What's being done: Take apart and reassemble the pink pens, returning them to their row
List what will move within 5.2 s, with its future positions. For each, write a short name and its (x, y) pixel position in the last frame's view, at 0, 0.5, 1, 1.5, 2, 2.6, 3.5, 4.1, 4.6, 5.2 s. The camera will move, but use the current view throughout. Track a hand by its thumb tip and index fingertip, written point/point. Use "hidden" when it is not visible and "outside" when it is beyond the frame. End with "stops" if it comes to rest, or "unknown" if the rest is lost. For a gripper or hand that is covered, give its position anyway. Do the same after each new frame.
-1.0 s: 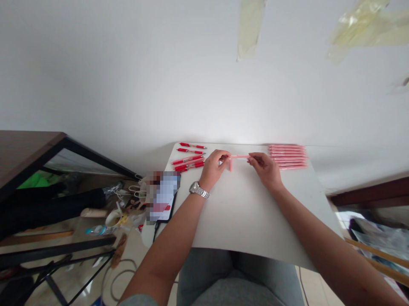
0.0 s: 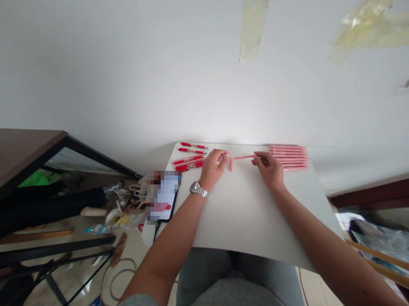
left hand: (227, 156)/(229, 155) (227, 156)/(228, 155) (226, 156)/(229, 156) (226, 156)/(228, 156) (226, 155)/(228, 156) (218, 153)/(220, 154) (222, 154)/(223, 155) stops
right hand: (254, 157)/(255, 154) (255, 157)/(255, 154) (255, 157)/(255, 152) (256, 156)/(256, 152) (256, 156)/(255, 154) (250, 160)/(251, 161) (249, 162)/(251, 165) (249, 163)/(249, 166) (249, 162)/(247, 156) (246, 163)/(245, 162)

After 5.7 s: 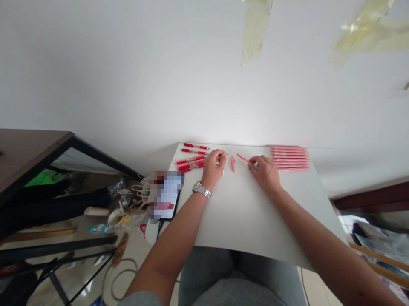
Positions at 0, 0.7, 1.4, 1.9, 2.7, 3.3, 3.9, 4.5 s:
left hand: (226, 155)/(227, 156) (233, 158)/(233, 159) (231, 158)/(231, 158) (238, 163)/(236, 159) (236, 161)/(236, 160) (227, 154)/(229, 152) (229, 154)/(229, 154) (233, 158)/(234, 156)

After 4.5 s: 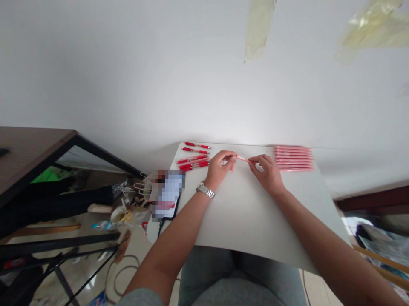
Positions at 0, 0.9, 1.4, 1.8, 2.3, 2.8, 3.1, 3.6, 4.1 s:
pink pen barrel: (244, 159) (244, 160) (245, 160) (254, 154) (260, 153) (259, 153) (259, 153) (254, 154) (248, 158)
small pink clicker plunger: hidden hidden hidden hidden (234, 155) (234, 155) (236, 154) (233, 155) (226, 150)
left hand: (235, 157)/(236, 156) (236, 157)/(236, 157) (235, 157)/(237, 156) (235, 160)/(237, 156) (236, 162)/(237, 156) (235, 162)/(237, 158) (237, 162)/(238, 157) (235, 159)/(234, 152) (229, 152)/(223, 149)
right hand: (251, 164)/(249, 162) (249, 165)/(247, 164) (249, 165)/(247, 164) (255, 160)/(256, 158) (257, 159)/(259, 156) (256, 159)/(259, 156) (256, 159)/(259, 157) (254, 161)/(255, 158) (251, 164)/(251, 162)

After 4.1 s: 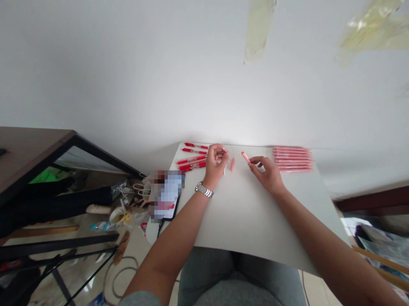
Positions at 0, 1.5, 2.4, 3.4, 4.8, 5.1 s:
pink pen barrel: (247, 159) (244, 160) (256, 154) (259, 157) (256, 156) (251, 159)
small pink clicker plunger: (226, 150) (236, 155) hidden hidden hidden hidden
left hand: (229, 153)/(223, 150) (237, 157)/(237, 156) (228, 158)/(229, 152) (229, 162)/(229, 160) (227, 158)/(229, 157) (229, 158)/(229, 158)
right hand: (250, 164)/(251, 162) (249, 166)/(248, 164) (255, 161)/(257, 159) (255, 161)/(257, 157) (253, 162)/(254, 157) (250, 164)/(250, 161)

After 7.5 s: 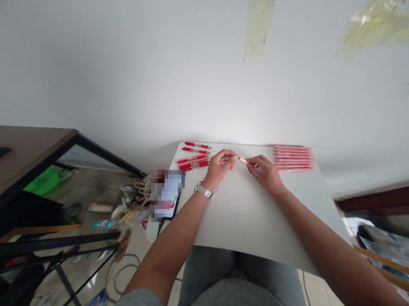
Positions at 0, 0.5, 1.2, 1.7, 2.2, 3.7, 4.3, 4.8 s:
white ink refill: (224, 169) (224, 169) (224, 169) (224, 169) (224, 161) (224, 154) (225, 152) (227, 152)
left hand: (237, 157)/(235, 156) (220, 156)/(223, 153) (222, 157)/(223, 154) (225, 158)/(223, 159) (225, 161)/(223, 163) (225, 150)/(220, 151) (226, 149)/(223, 150) (227, 150)/(224, 150)

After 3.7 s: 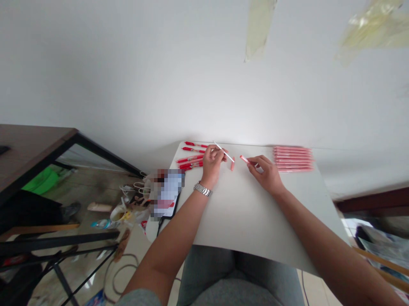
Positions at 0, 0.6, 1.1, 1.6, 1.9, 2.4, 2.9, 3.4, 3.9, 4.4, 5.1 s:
white ink refill: (224, 152) (225, 150) (227, 151) (231, 152) (234, 154) (238, 157) (238, 157) (241, 155) stops
left hand: (225, 150)/(220, 151) (226, 149)/(223, 149) (227, 150)/(224, 150) (233, 153)/(229, 153) (235, 155)/(233, 155) (241, 159)/(240, 158) (238, 156)/(240, 156) (231, 155)/(233, 152) (235, 160)/(232, 159) (237, 161)/(233, 160) (227, 159)/(228, 161)

